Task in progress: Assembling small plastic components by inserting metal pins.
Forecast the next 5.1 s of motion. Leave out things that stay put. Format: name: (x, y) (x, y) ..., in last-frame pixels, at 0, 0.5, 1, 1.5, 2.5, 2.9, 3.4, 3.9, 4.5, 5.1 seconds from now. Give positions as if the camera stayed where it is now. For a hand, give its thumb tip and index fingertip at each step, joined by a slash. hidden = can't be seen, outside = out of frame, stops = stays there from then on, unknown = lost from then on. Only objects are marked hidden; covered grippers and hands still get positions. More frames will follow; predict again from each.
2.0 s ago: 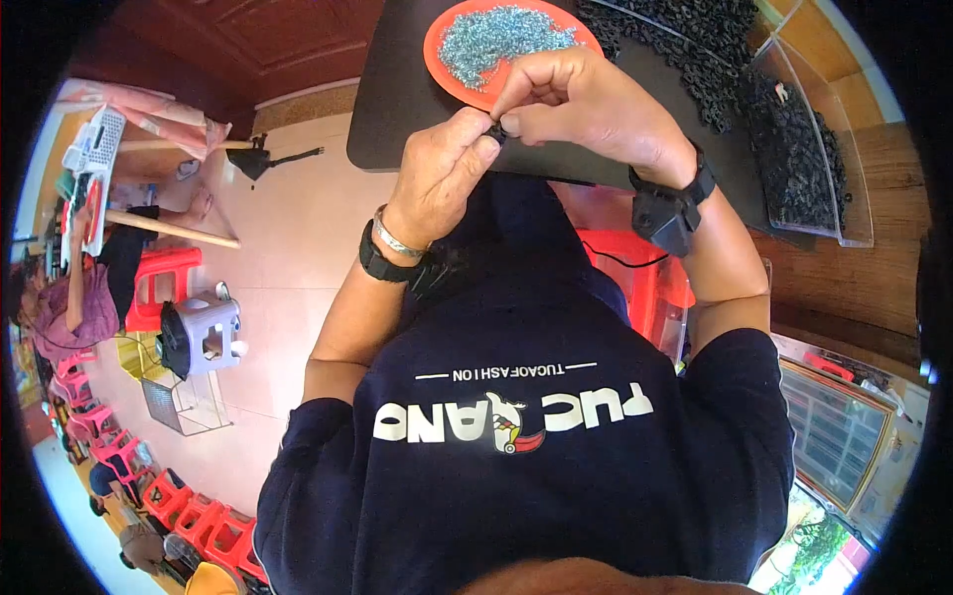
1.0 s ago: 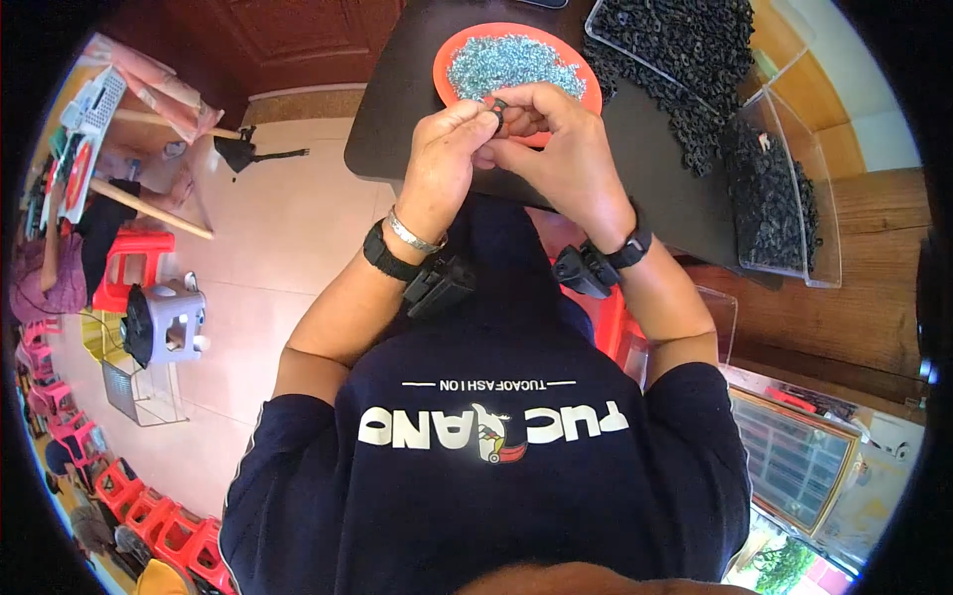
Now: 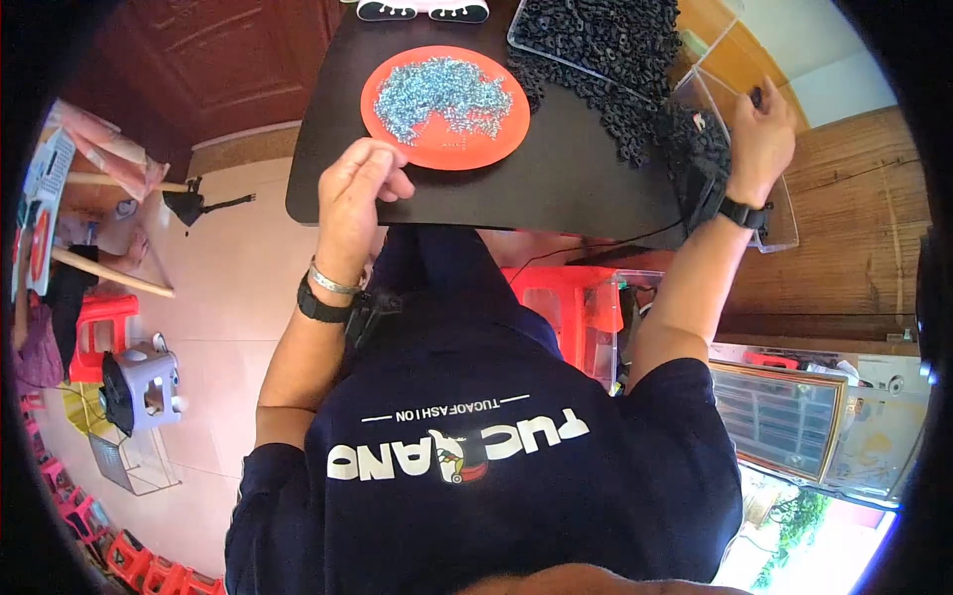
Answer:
black plastic clip half: hidden (553, 89) (564, 95) (559, 92) (391, 191) (391, 192) (400, 194) (413, 184) (430, 196) (424, 185)
left hand: (383, 152)/(404, 163) (373, 154)/(393, 165) (368, 161)/(388, 170) (368, 160)/(386, 168) (388, 193)/(405, 207) (388, 196)/(404, 206) (396, 199)/(412, 208) (413, 191)/(426, 191) (423, 195)/(437, 200) (414, 188)/(428, 196)
right hand: (738, 86)/(756, 75) (548, 96)/(533, 75) (575, 104)/(566, 83) (566, 99)/(561, 83) (463, 132)/(459, 124) (456, 118)/(454, 116) (456, 134)/(449, 127) (444, 146)/(435, 139) (482, 194)/(483, 171) (574, 94)/(572, 85)

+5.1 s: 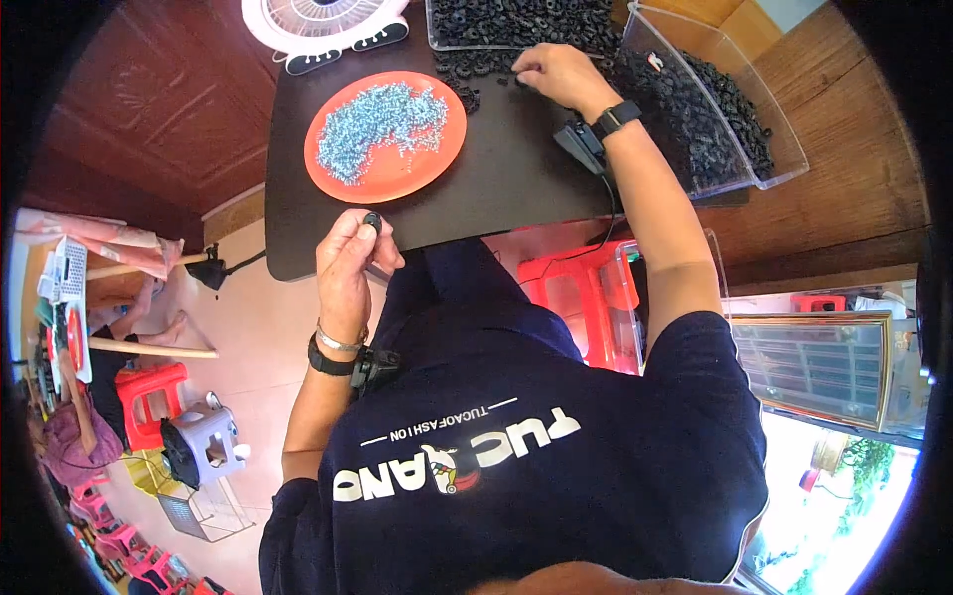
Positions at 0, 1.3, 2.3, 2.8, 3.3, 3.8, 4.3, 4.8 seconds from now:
black plastic clip half: (372, 222) (377, 235) (370, 230) (356, 230) (344, 217) (351, 227) (369, 233) (352, 221)
black plastic clip half: (520, 80) (374, 226) (373, 225) (359, 226) (346, 210) (357, 222) (371, 229) hidden
left hand: (365, 227)/(385, 229) (368, 243)/(389, 245) (369, 236)/(378, 239) (355, 235)/(368, 245) (337, 217)/(356, 220) (341, 229)/(361, 235) (370, 243)/(374, 235) (353, 213)/(361, 223)
right hand: (524, 75)/(520, 67) (379, 221)/(369, 221) (380, 213)/(372, 215) (367, 220)/(357, 224) (349, 202)/(344, 201) (370, 221)/(366, 219) (381, 220)/(382, 208) (359, 200)/(363, 189)

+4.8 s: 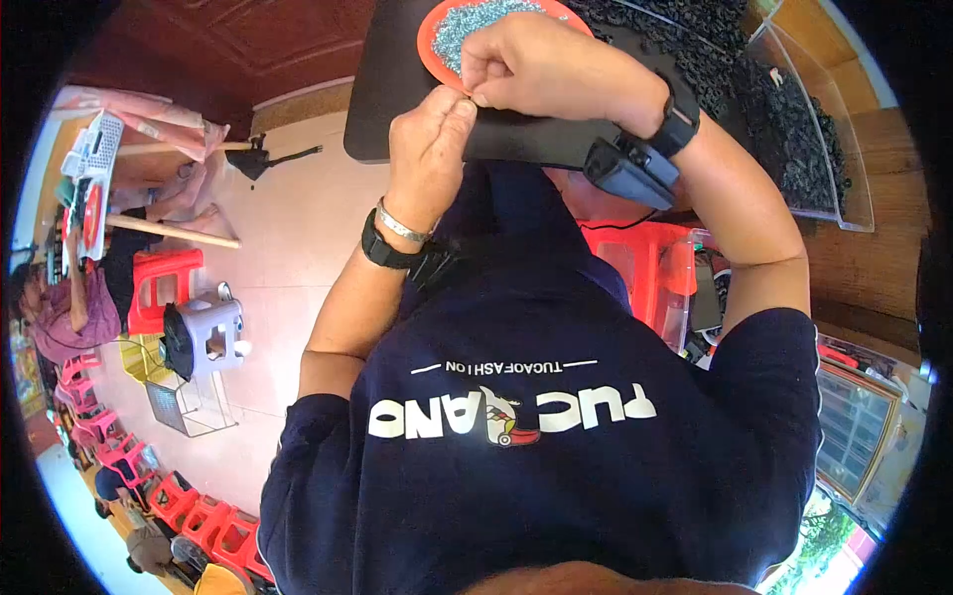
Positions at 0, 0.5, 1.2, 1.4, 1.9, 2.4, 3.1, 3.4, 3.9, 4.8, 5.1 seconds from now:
black plastic clip half: (474, 109) (460, 88) (526, 125) (528, 127) (582, 145) hidden hidden hidden hidden hidden hidden
black plastic clip half: hidden hidden hidden hidden hidden hidden hidden hidden (637, 34) (459, 98) (447, 85)
left hand: (470, 105)/(470, 119) (448, 89)/(476, 105) (512, 106)/(541, 123) (509, 110)/(536, 127) (566, 122)/(584, 142) (582, 133)/(600, 139) (425, 99)/(459, 114) (458, 67)/(484, 87) (436, 52)/(467, 70) (448, 96)/(466, 113) (440, 88)/(452, 101)
right hand: (484, 92)/(489, 83) (476, 121)/(457, 87) (529, 148)/(524, 106) (524, 151)/(535, 116) (589, 170)/(608, 148) (601, 172)/(626, 151) (772, 59)/(775, 44) (661, 41)/(654, 27) (641, 36)/(629, 26) (488, 83)/(485, 70) (534, 35)/(537, 24)

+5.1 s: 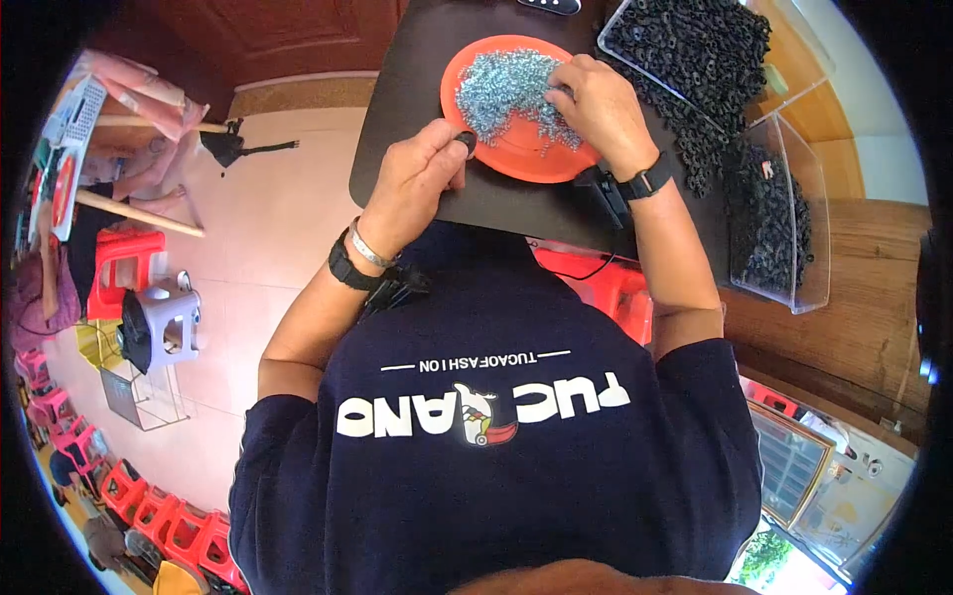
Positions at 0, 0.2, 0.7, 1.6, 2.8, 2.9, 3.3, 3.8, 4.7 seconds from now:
black plastic clip half: (466, 141) (465, 137) (479, 133) (515, 154) (460, 138) (447, 135) (438, 135) (469, 143) (492, 164)
black plastic clip half: hidden hidden hidden hidden (624, 120) (624, 120) (615, 112) (600, 100) (501, 160)
left hand: (460, 146)/(467, 158) (462, 146)/(464, 144) (471, 144)/(479, 146) (512, 168)/(513, 156) (456, 139)/(467, 152) (443, 136)/(455, 147) (430, 136)/(444, 149) (466, 149)/(477, 158) (488, 169)/(492, 173)
right hand: (555, 93)/(559, 82) (556, 93)/(554, 84) (554, 87)/(549, 94) (523, 140)/(528, 151) (635, 106)/(636, 106) (643, 107)/(644, 104) (612, 108)/(617, 102) (606, 104)/(595, 99) (511, 162)/(502, 155)

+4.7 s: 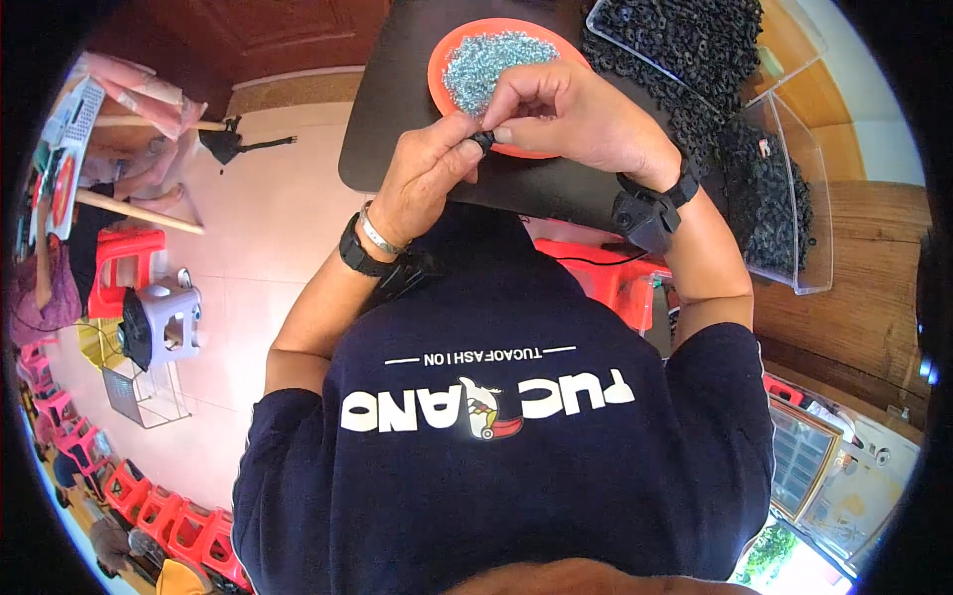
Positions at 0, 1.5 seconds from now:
black plastic clip half: (481, 141) (453, 124)
black plastic clip half: (490, 135) (462, 117)
left hand: (476, 145)/(482, 151) (454, 129)/(459, 133)
right hand: (499, 137)/(490, 131) (477, 111)/(469, 111)

